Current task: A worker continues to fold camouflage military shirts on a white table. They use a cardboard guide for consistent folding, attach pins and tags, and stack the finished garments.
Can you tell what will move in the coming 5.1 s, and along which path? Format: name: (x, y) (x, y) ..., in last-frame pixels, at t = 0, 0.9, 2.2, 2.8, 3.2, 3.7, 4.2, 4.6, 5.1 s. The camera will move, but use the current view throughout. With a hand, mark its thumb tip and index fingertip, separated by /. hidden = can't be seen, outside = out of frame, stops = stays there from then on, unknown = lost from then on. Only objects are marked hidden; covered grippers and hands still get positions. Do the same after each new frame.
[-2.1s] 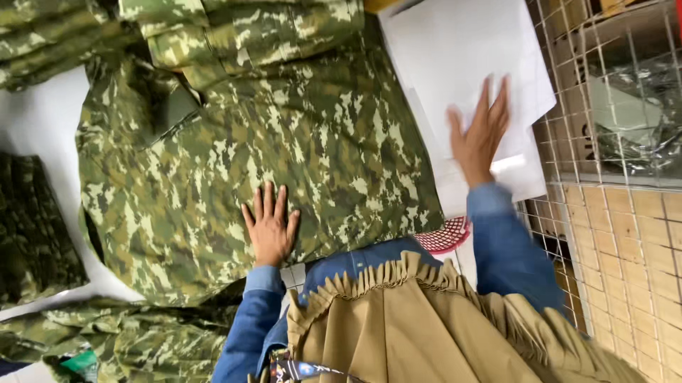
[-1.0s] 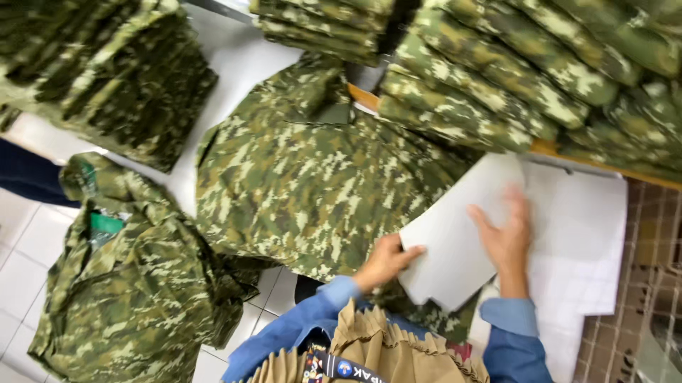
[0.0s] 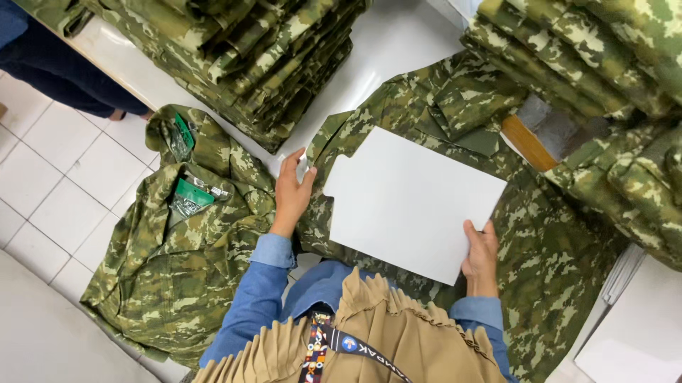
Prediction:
camouflage military shirt: (485, 223) (485, 223) (485, 223) (485, 223) (485, 223) (485, 223) (453, 216) (442, 243) (440, 246)
white cardboard folding guide: (410, 205) (384, 172) (389, 169) (370, 173) stops
left hand: (316, 173)/(308, 156) (352, 156)/(346, 130) (378, 178)/(375, 150) (381, 179)/(374, 149) (382, 178)/(374, 148) (382, 176)/(374, 147) (382, 177)/(374, 148) (370, 168)/(371, 154) (365, 180)/(359, 183)
right hand: (470, 223)/(476, 219) (428, 222)/(435, 218) (424, 232)/(438, 221) (418, 237)/(436, 219) (418, 234)/(437, 218) (437, 203)/(459, 185) (503, 174)/(487, 180) (373, 245)/(369, 251) (355, 250)/(354, 251)

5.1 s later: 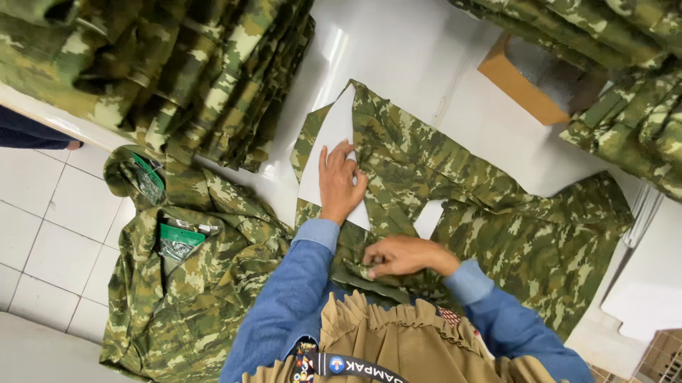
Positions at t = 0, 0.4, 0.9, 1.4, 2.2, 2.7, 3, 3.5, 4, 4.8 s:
camouflage military shirt: (453, 229) (450, 219) (454, 220) (460, 215) (457, 221) (439, 224) (453, 220) (465, 212) (468, 221) (465, 225)
left hand: (361, 176)/(354, 181) (362, 171)/(349, 162) (344, 168)/(347, 149) (445, 197)/(453, 164) (433, 196)/(443, 182) (424, 196)/(423, 192) (431, 197)/(420, 197) (439, 184)/(426, 191) (395, 193)/(401, 172) (379, 206)/(380, 179)
right hand: (367, 258)/(365, 257) (366, 211)/(359, 199) (348, 154)/(345, 128) (368, 236)/(367, 218) (615, 260)/(620, 259) (490, 223)/(487, 243) (619, 274)/(602, 271) (560, 199)/(582, 187) (459, 171)/(475, 142) (414, 319)/(417, 314)

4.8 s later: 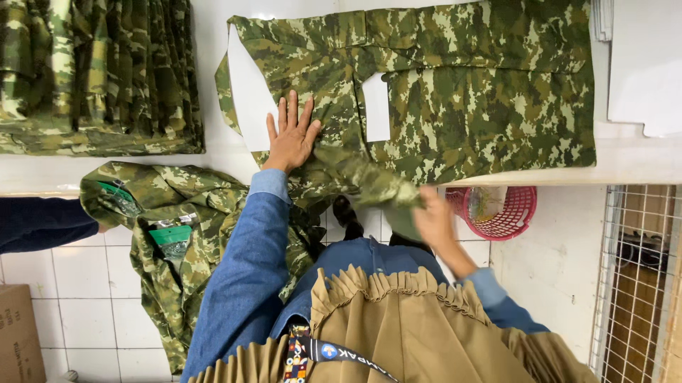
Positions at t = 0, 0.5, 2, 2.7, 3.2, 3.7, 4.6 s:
camouflage military shirt: (410, 101) (413, 102) (406, 86) (390, 77) (402, 66) (410, 87) (416, 93)
left hand: (321, 126)/(313, 103) (330, 136)/(330, 131) (307, 126)/(300, 125) (283, 129)/(287, 126) (291, 135)/(282, 148) (302, 148)/(288, 142) (376, 112)/(367, 110)
right hand: (405, 214)/(405, 207) (442, 215)/(434, 206) (382, 212)/(400, 201) (390, 100)/(397, 92) (390, 97)/(394, 94) (385, 120)/(388, 114) (551, 96)/(557, 100)

